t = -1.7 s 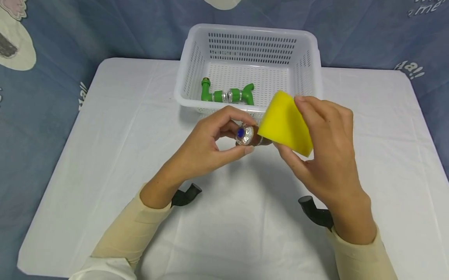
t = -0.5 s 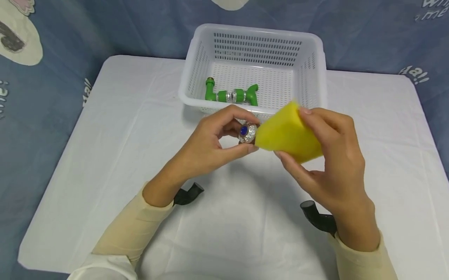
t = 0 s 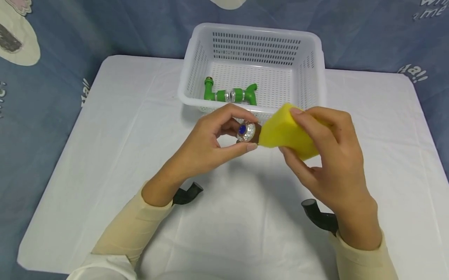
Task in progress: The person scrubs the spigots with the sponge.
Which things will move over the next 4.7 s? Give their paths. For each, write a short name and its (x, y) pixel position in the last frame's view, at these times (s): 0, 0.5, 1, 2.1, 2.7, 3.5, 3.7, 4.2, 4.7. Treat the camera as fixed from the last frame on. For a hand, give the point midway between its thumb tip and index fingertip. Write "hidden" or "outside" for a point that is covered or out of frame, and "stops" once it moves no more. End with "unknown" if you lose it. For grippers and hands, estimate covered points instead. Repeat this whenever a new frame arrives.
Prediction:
yellow sponge: (289, 131) (291, 131) (289, 132) (303, 127) (302, 130) (285, 142) (288, 142) (282, 144) (281, 143)
right hand: (280, 131) (282, 130) (276, 133) (294, 127) (293, 122) (276, 134) (281, 134) (276, 136) (274, 137)

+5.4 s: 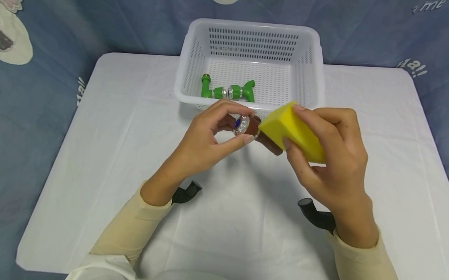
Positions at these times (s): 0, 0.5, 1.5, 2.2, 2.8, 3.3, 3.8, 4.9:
yellow sponge: (292, 132) (294, 128) (303, 124) (295, 137) (291, 131) (293, 127) (303, 124) (305, 126)
left hand: (245, 127) (244, 130) (245, 134) (244, 133) (245, 135) (244, 131) (237, 129) (235, 129)
right hand: (286, 125) (286, 119) (295, 118) (292, 129) (282, 126) (288, 122) (297, 117) (304, 115)

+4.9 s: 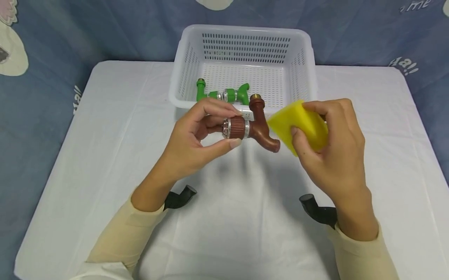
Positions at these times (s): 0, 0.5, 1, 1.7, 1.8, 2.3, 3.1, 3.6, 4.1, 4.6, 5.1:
brown spigot: (251, 129) (253, 145) (252, 146) (253, 149) (253, 149) (254, 148) (237, 123) (245, 130) (243, 126) (252, 131) (247, 124)
yellow sponge: (297, 127) (281, 128) (279, 132) (287, 126) (283, 130) (286, 128) (300, 120) (291, 135) (293, 126) (290, 131) (300, 127)
left hand: (229, 132) (241, 140) (240, 141) (241, 145) (241, 145) (239, 143) (215, 119) (222, 127) (222, 122) (231, 127) (225, 120)
right hand: (296, 115) (274, 123) (272, 126) (278, 121) (275, 123) (280, 120) (305, 112) (302, 121) (296, 114) (292, 119) (301, 114)

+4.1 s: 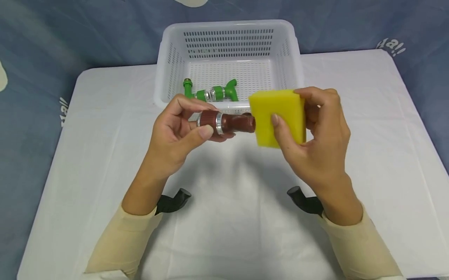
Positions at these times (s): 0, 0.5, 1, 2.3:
brown spigot: (227, 123) (238, 127) (232, 121) (234, 125)
yellow sponge: (278, 118) (276, 124) (285, 119) (268, 128)
left hand: (205, 121) (215, 125) (209, 118) (224, 132)
right hand: (281, 106) (277, 111) (286, 106) (270, 115)

